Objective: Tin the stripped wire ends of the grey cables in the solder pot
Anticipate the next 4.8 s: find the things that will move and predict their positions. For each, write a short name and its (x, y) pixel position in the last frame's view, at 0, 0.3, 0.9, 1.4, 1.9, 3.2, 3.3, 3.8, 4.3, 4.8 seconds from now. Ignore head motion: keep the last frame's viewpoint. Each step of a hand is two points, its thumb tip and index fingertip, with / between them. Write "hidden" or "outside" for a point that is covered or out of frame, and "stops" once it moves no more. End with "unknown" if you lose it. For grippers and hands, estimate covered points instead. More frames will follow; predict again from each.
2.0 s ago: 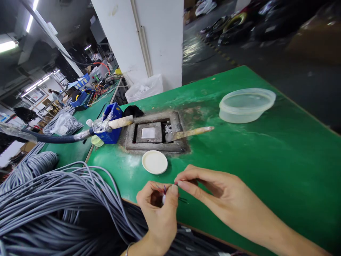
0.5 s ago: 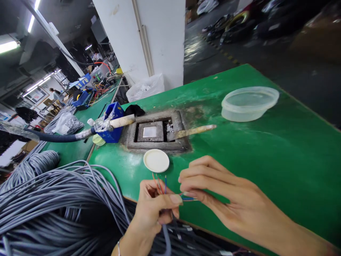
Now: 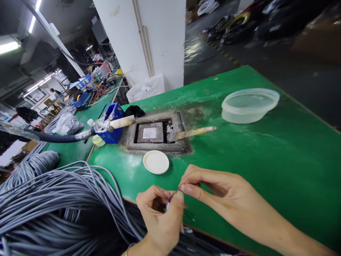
grey cable with stripped coloured wire ends: (168, 202) (169, 200) (164, 195) (161, 192) (142, 169) (147, 135) (147, 135) (150, 135) (153, 138) (174, 175)
left hand: (179, 189)/(174, 206) (180, 187)/(171, 203) (176, 185)/(168, 196) (169, 184)/(166, 195) (156, 165)/(146, 173) (151, 127)/(152, 128) (152, 127)/(152, 128) (154, 128)/(157, 129) (171, 131)/(159, 141) (203, 171)/(182, 173)
right hand: (175, 184)/(183, 197) (183, 182)/(187, 193) (188, 178)/(189, 187) (179, 185)/(184, 197) (169, 189)/(174, 201) unknown

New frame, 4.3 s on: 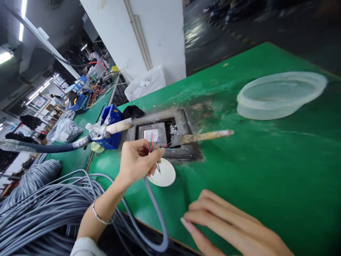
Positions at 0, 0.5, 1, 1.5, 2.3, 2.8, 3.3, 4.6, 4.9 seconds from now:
grey cable with stripped coloured wire ends: (149, 155) (178, 212) (184, 217) (188, 222) (177, 214) (182, 219) (183, 222) (176, 226) (168, 216)
left hand: (170, 147)/(157, 159) (219, 218)/(190, 205) (197, 220)/(195, 216) (202, 216)/(202, 218) (181, 213)/(182, 218) (183, 215)/(182, 223) (187, 216)/(184, 224) (178, 221)/(187, 227) (173, 214)/(179, 228)

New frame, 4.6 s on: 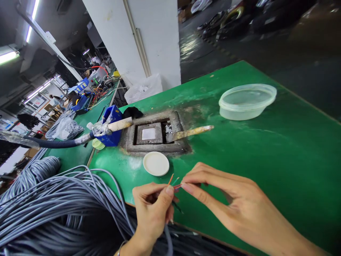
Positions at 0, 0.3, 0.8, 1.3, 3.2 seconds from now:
grey cable with stripped coloured wire ends: (170, 188) (164, 186) (175, 194) (142, 174) (145, 137)
left hand: (172, 184)/(178, 193) (168, 182)/(172, 197) (188, 187)/(184, 200) (158, 165)/(151, 173) (150, 127)/(151, 130)
right hand: (182, 180)/(183, 189) (182, 174)/(177, 173) (179, 181)/(187, 199) (191, 167)/(188, 180) unknown

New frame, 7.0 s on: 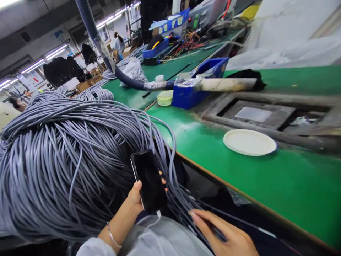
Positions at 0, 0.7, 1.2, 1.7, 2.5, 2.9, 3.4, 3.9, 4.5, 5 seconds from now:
black smartphone: (149, 181) (175, 189) (178, 189) (181, 191) (189, 199) (192, 200) stops
left hand: (140, 182)/(159, 173) (159, 172)/(194, 188) (162, 171)/(196, 189) (164, 173)/(192, 187) (174, 181)/(195, 196) (178, 182)/(196, 197) (178, 179)/(198, 191) (178, 178)/(206, 195) (175, 177)/(204, 195) (176, 178)/(199, 194)

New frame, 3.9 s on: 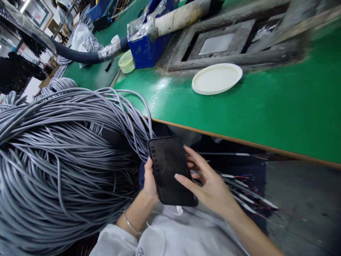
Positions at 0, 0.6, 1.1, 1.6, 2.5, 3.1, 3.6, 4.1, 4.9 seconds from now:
black smartphone: (172, 171) (170, 170) (172, 171) (171, 171) (171, 170) (171, 169) (175, 169) (179, 173) (177, 174)
left hand: (151, 155)/(181, 160) (149, 154)/(180, 161) (151, 155)/(175, 161) (152, 155)/(183, 162) (150, 156)/(172, 160) (151, 154)/(178, 157) (154, 154)/(187, 160) (159, 156)/(193, 164) (156, 156)/(186, 164)
right hand: (175, 171)/(180, 147) (177, 176)/(184, 153) (180, 171)/(185, 152) (179, 174)/(187, 151) (176, 191)/(179, 163) (188, 185)/(186, 170) (192, 186)/(190, 170) (204, 178)/(205, 160) (198, 177)/(196, 166)

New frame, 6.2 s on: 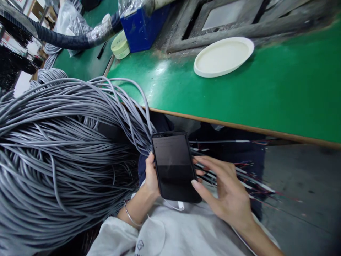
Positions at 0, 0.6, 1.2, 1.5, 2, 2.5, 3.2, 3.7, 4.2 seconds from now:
black smartphone: (176, 166) (176, 167) (176, 167) (179, 169) (181, 170) stops
left hand: (151, 149)/(194, 159) (153, 150)/(194, 160) (155, 150)/(189, 157) (158, 151)/(183, 157) (159, 151)/(181, 156) (160, 151)/(182, 156) (159, 153)/(181, 155) (162, 152)/(186, 154) (161, 152)/(182, 153)
right hand: (192, 175)/(195, 157) (192, 175)/(196, 157) (195, 172)/(196, 156) (196, 168)/(197, 154) (194, 166)/(184, 152) (195, 164)/(185, 150) (193, 163)/(188, 148) (192, 161)/(187, 145) (191, 162)/(185, 147)

